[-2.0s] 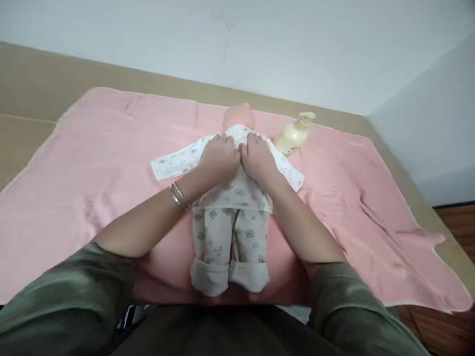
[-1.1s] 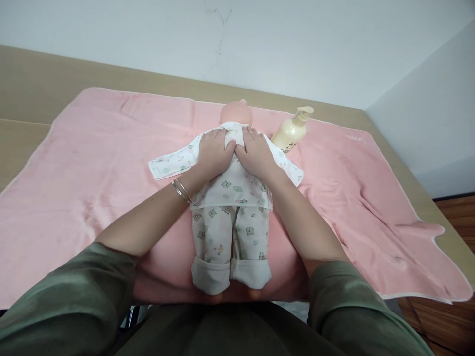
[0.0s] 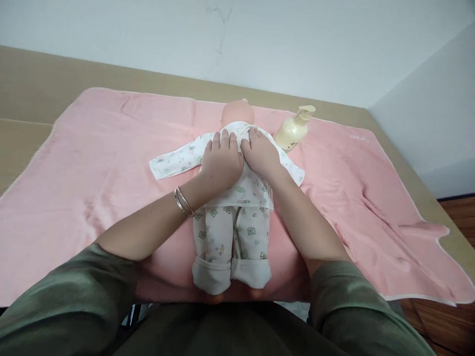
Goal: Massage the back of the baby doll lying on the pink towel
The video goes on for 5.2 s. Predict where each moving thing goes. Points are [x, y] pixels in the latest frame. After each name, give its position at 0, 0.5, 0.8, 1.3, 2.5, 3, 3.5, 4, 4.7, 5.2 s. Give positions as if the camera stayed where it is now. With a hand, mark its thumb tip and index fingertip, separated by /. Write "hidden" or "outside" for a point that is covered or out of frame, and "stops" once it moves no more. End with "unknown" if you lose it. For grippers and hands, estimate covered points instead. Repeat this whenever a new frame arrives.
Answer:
left hand: [238, 151]/[233, 133] [227, 139]/[229, 131] [235, 151]/[239, 143] [228, 145]/[231, 144] [227, 137]/[230, 138] [217, 127]/[218, 120] [209, 112]/[210, 103] [222, 124]/[225, 118] [268, 70]/[284, 89] unknown
right hand: [246, 137]/[250, 127] [236, 147]/[245, 132] [241, 138]/[249, 128] [238, 148]/[237, 138] [239, 134]/[236, 118] [237, 140]/[230, 124] [228, 151]/[223, 133] [228, 143]/[225, 125] [297, 86]/[294, 60] [288, 91]/[271, 108]

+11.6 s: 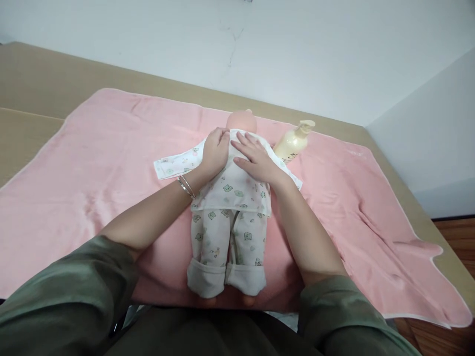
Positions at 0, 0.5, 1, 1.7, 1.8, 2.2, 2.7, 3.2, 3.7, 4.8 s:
left hand: [226, 133]/[233, 136] [223, 142]/[231, 138] [223, 143]/[231, 139] [224, 141]/[232, 140] [226, 142]/[233, 140] [227, 140]/[235, 140] [241, 149]/[244, 139] [231, 142]/[230, 136] [237, 152]/[238, 141] [233, 146]/[233, 136]
right hand: [232, 156]/[229, 139] [230, 158]/[227, 142] [229, 162]/[227, 144] [230, 157]/[223, 143] [236, 150]/[231, 138] [229, 164]/[228, 145] [242, 149]/[240, 135] [234, 161]/[239, 143] [242, 149]/[248, 136] [241, 150]/[241, 150]

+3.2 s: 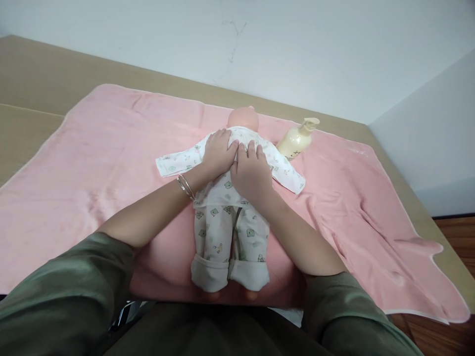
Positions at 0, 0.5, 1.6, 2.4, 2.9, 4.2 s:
left hand: [234, 140]/[232, 133] [240, 150]/[240, 139] [236, 144]/[235, 133] [237, 145]/[238, 151] [246, 158]/[245, 151] [237, 144]/[235, 141]
right hand: [237, 159]/[241, 141] [245, 146]/[251, 133] [244, 148]/[244, 148] [250, 146]/[251, 155] [250, 140]/[249, 147] [248, 143]/[245, 150]

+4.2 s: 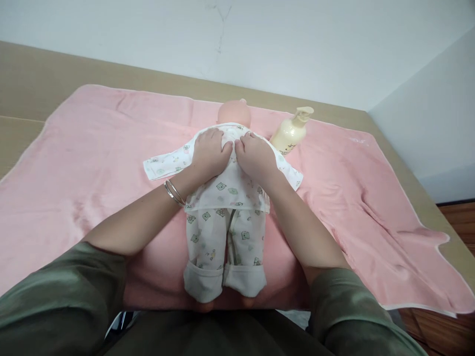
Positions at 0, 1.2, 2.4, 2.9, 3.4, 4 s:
left hand: [227, 141]/[226, 138] [223, 138]/[225, 143] [226, 139]/[225, 132] [228, 140]/[225, 132] [231, 147]/[232, 145] [229, 145]/[230, 138]
right hand: [238, 138]/[238, 146] [236, 141]/[238, 138] [236, 144]/[233, 145] [236, 140]/[237, 129] [238, 142]/[242, 127] [239, 142]/[238, 128]

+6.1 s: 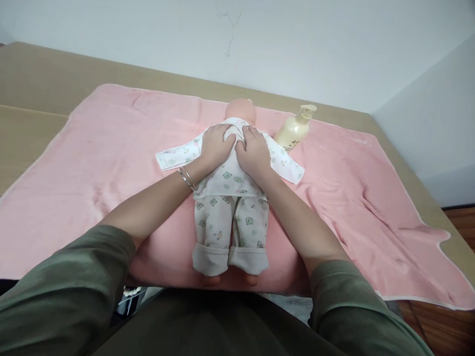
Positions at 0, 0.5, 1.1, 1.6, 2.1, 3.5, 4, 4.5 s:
left hand: [231, 134]/[233, 127] [231, 134]/[233, 126] [227, 132]/[232, 126] [223, 125]/[231, 131] [224, 125]/[232, 131] [242, 154]/[245, 127] unknown
right hand: [240, 141]/[242, 126] [241, 142]/[242, 127] [244, 143]/[249, 110] [235, 145]/[235, 124] [239, 144]/[243, 118] [338, 69]/[350, 53] [291, 74]/[304, 57] [280, 77]/[276, 100]

